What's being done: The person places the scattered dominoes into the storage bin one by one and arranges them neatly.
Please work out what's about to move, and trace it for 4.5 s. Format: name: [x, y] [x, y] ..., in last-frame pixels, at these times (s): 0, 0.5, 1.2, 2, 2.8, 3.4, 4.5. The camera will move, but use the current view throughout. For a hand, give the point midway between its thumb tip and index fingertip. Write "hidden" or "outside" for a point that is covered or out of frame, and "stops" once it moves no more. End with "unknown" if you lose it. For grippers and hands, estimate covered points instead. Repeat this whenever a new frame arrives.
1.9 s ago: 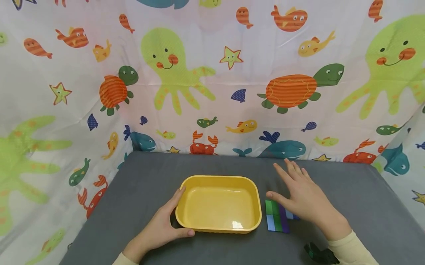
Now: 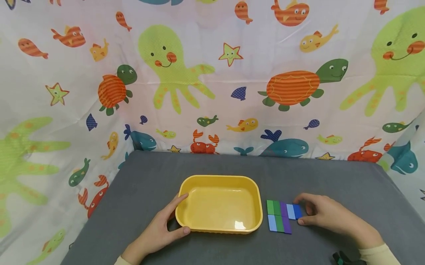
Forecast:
dark blue domino: [297, 212] [301, 210] [301, 203] [293, 192] [279, 187] [272, 186] [243, 183]
right hand: [295, 212] [299, 210] [298, 204] [292, 192] [278, 186] [269, 185] [244, 183]

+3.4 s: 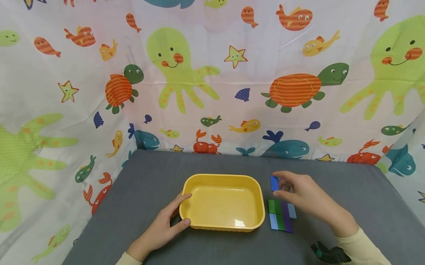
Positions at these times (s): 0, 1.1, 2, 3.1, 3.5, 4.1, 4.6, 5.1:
dark blue domino: [275, 184] [248, 180] [228, 182] [211, 182] [207, 181] [200, 183] [198, 186] [197, 187]
right hand: [271, 184] [247, 181] [228, 182] [211, 183] [206, 183] [200, 184] [199, 186] [197, 187]

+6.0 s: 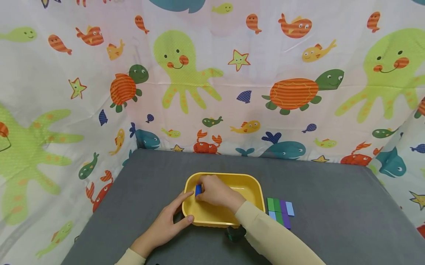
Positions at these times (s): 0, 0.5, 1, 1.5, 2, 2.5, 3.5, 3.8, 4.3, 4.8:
right hand: [198, 192] [197, 193] [197, 192] [195, 192] [195, 190] [200, 188] [216, 185] [221, 185] [231, 185] [237, 187]

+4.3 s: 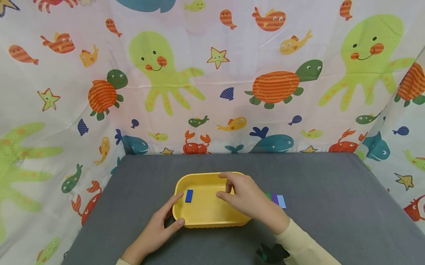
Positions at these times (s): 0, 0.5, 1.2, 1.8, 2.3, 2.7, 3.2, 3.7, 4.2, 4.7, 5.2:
right hand: [219, 185] [224, 186] [238, 186] [248, 189] [253, 190] [258, 191] [265, 194] [270, 194] [273, 198] [278, 200] [280, 201]

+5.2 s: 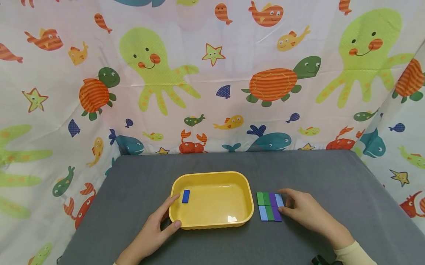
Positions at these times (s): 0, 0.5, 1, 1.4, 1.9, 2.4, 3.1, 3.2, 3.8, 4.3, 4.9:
light blue domino: [280, 200] [279, 200] [280, 199] [280, 197] [274, 191] [262, 184] [253, 181] [251, 181] [240, 182] [234, 181] [225, 180]
right hand: [278, 201] [278, 200] [278, 199] [278, 197] [272, 191] [261, 184] [253, 181] [251, 181] [240, 182] [234, 181] [225, 180]

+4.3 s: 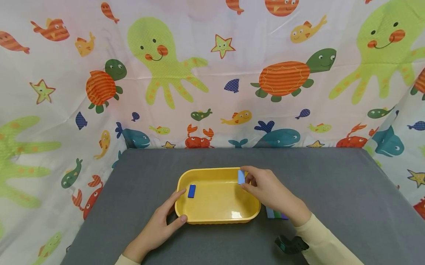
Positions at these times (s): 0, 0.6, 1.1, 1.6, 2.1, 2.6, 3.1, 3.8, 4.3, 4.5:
light blue domino: [241, 177] [232, 176] [220, 173] [212, 175] [205, 178] [200, 180] [198, 181] [199, 186] stops
right hand: [241, 178] [232, 176] [220, 174] [212, 176] [205, 178] [202, 180] [199, 183] [198, 188] stops

